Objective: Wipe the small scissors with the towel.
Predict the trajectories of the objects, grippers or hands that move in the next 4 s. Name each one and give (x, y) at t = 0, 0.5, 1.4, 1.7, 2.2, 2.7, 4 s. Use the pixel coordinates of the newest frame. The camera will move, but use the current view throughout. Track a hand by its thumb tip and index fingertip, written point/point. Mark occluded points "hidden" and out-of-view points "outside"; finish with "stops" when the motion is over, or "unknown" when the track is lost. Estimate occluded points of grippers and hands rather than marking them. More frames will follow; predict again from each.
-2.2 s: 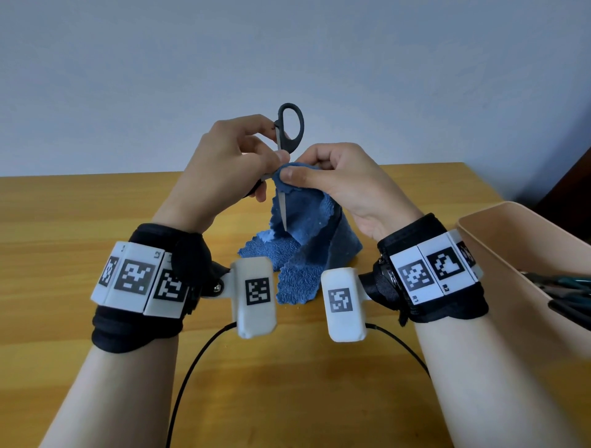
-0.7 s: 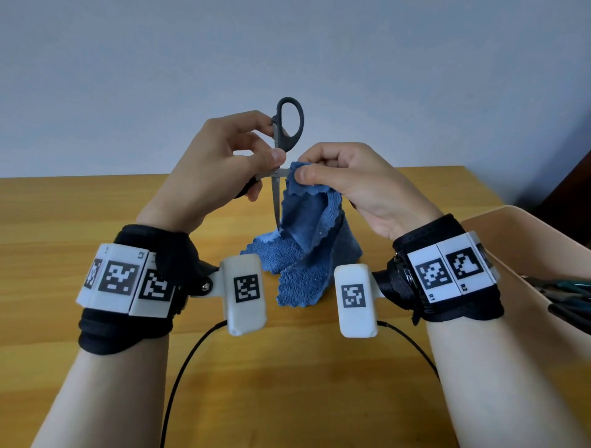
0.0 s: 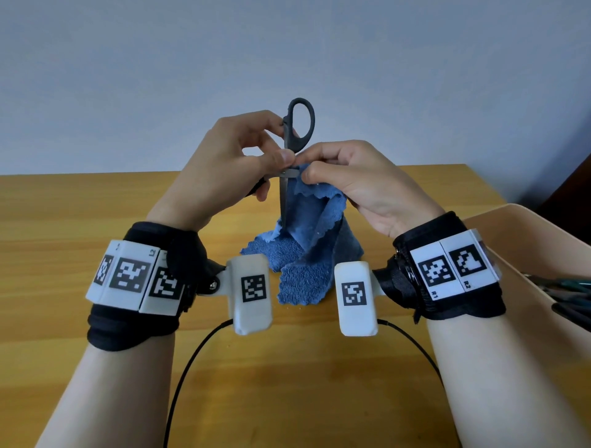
small gray-handled scissors: (287, 162) (283, 162) (293, 156) (295, 164) (291, 163) (269, 160) (259, 158)
left hand: (288, 150)/(291, 144) (285, 153)/(286, 144) (293, 148)/(297, 141) (292, 152)/(315, 145) (289, 153)/(303, 153) (268, 147)/(283, 148) (260, 141)/(256, 149)
right hand: (303, 177)/(291, 172) (301, 178)/(294, 176) (294, 172)/(293, 171) (292, 177)/(291, 176) (290, 177)/(299, 178) (309, 161)/(312, 168) (321, 156)/(334, 144)

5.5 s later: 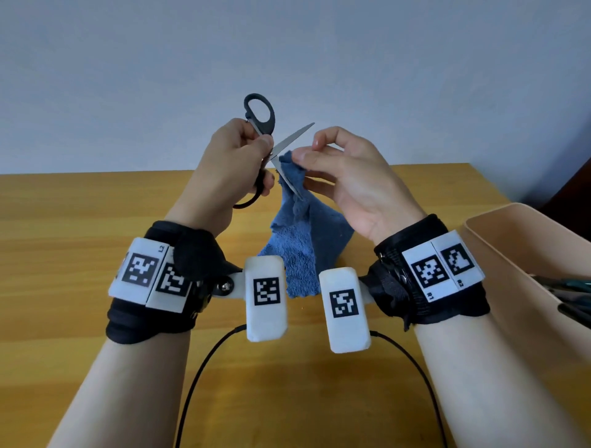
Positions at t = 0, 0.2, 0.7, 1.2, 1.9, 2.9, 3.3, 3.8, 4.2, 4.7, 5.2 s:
small gray-handled scissors: (271, 151) (275, 151) (287, 155) (225, 122) (278, 155) (256, 134) (244, 132) (270, 159) (283, 151) (284, 154) (297, 150)
blue towel: (307, 228) (303, 228) (305, 231) (309, 239) (300, 235) (311, 236) (310, 232) (314, 213) (309, 227) (309, 230) (314, 229)
left hand: (267, 135)/(261, 142) (272, 135)/(268, 140) (282, 136)/(275, 139) (216, 107)/(213, 112) (272, 134)/(267, 138) (245, 114)/(241, 123) (236, 112)/(233, 120) (269, 144)/(263, 148) (276, 151)/(271, 151) (277, 154)/(273, 155) (287, 155)/(286, 155)
right hand: (297, 160)/(317, 150) (296, 169)/(308, 151) (282, 170)/(310, 157) (290, 195)/(315, 174) (278, 172)/(307, 159) (294, 186)/(318, 166) (312, 166)/(307, 153) (328, 132)/(319, 121) (294, 172)/(300, 158) (290, 177)/(287, 176) (300, 175)/(298, 173)

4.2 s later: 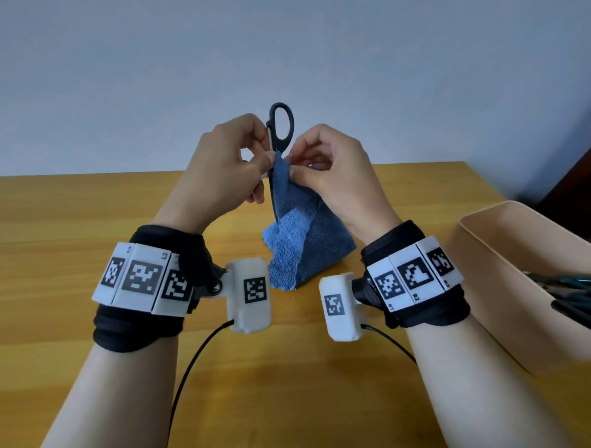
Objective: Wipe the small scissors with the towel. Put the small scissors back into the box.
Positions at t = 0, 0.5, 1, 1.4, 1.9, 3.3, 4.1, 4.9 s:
small gray-handled scissors: (277, 151) (279, 154) (292, 150) (290, 158) (287, 154) (232, 152) (269, 151) (333, 135)
blue towel: (304, 226) (305, 230) (309, 228) (311, 232) (312, 232) (314, 246) (323, 255) (323, 255)
left hand: (270, 151)/(266, 151) (272, 154)/(268, 155) (282, 155)/(281, 155) (282, 161)/(276, 162) (281, 156)/(272, 156) (233, 135)/(228, 136) (267, 136)/(258, 108) (299, 137)/(298, 148)
right hand: (289, 172)/(294, 158) (284, 176)/(282, 176) (295, 175)/(293, 173) (301, 182)/(293, 180) (295, 181)/(292, 176) (301, 203)/(308, 189) (286, 181)/(290, 197) (350, 126)/(352, 132)

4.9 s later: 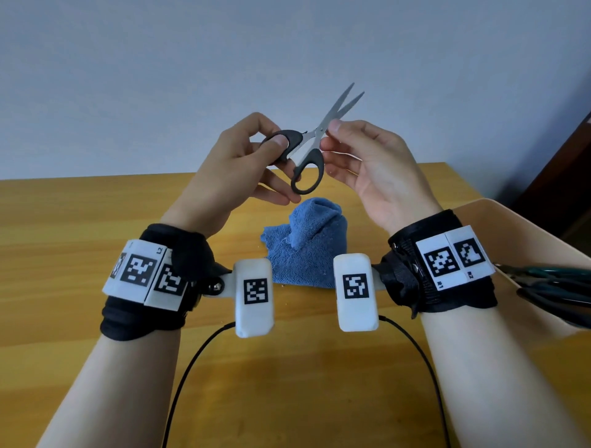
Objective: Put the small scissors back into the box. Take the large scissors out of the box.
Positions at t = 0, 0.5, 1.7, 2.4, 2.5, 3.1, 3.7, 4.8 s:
small gray-handled scissors: (314, 137) (308, 146) outside hidden hidden hidden outside hidden
large black-handled scissors: (545, 297) (545, 297) (545, 297) (545, 297) (545, 297) outside (583, 153) (325, 164)
left hand: (283, 139)/(282, 149) (285, 151)/(278, 173) outside/(555, 200) (578, 245)/(534, 255) outside/(554, 259) outside outside (350, 205)/(325, 189)
right hand: (331, 129)/(333, 134) (315, 138)/(303, 129) (558, 164)/(545, 180) (556, 225)/(533, 237) (554, 225)/(530, 233) outside/(584, 190) outside (368, 157)/(341, 150)

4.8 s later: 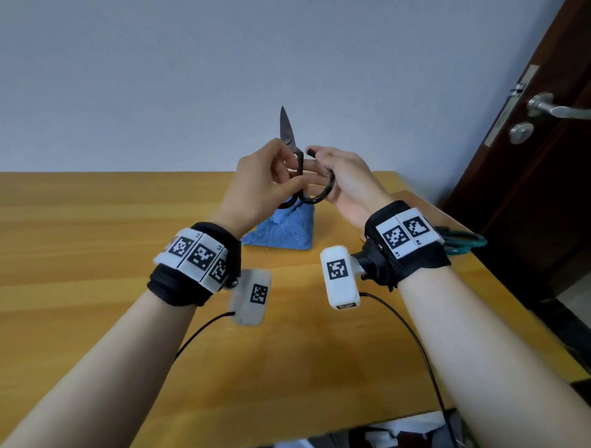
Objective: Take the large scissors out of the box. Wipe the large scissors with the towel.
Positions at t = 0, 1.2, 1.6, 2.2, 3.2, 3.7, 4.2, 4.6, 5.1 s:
blue towel: (284, 227) (284, 227) (284, 227) (284, 227) (284, 227) (284, 227) (284, 227) (284, 227) (283, 211)
large black-handled scissors: (295, 159) (261, 223) (261, 236) (264, 227) (269, 221) (229, 216) (199, 212) (203, 211) (208, 184)
left hand: (307, 179)/(293, 170) (265, 230)/(257, 249) (257, 222)/(257, 252) (248, 242)/(243, 239) (265, 211)/(275, 221) (222, 207)/(227, 211) (193, 201)/(194, 206) (197, 201)/(199, 205) (202, 173)/(201, 179)
right hand: (319, 154)/(305, 150) (265, 229)/(261, 238) (267, 246)/(264, 247) (276, 226)/(279, 234) (273, 220)/(268, 236) (278, 203)/(268, 219) (296, 219)/(286, 206) (266, 245)/(255, 235) (274, 195)/(275, 192)

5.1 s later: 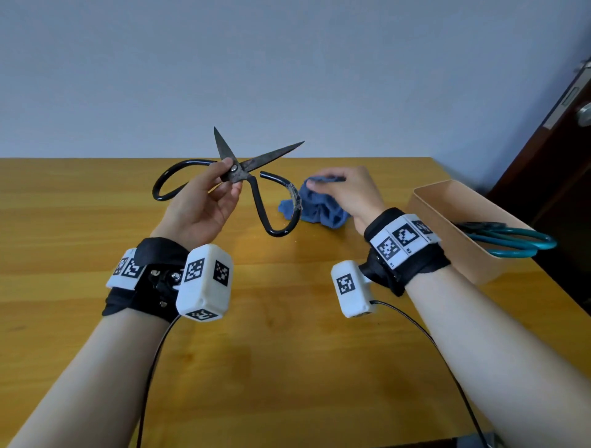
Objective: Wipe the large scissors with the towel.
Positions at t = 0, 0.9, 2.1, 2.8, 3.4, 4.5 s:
blue towel: (319, 203) (310, 173) (297, 166) (300, 165) (306, 168) (305, 166)
large black-handled scissors: (236, 172) (270, 147) (277, 166) stops
left hand: (230, 160)/(229, 167) (266, 130)/(275, 137) (282, 153)/(281, 155) (275, 151)/(277, 151) stops
right hand: (306, 184)/(307, 181) (338, 136)/(324, 140) (287, 169)/(289, 164) (281, 163)/(286, 167) (277, 168)/(288, 176) (283, 174)/(287, 177)

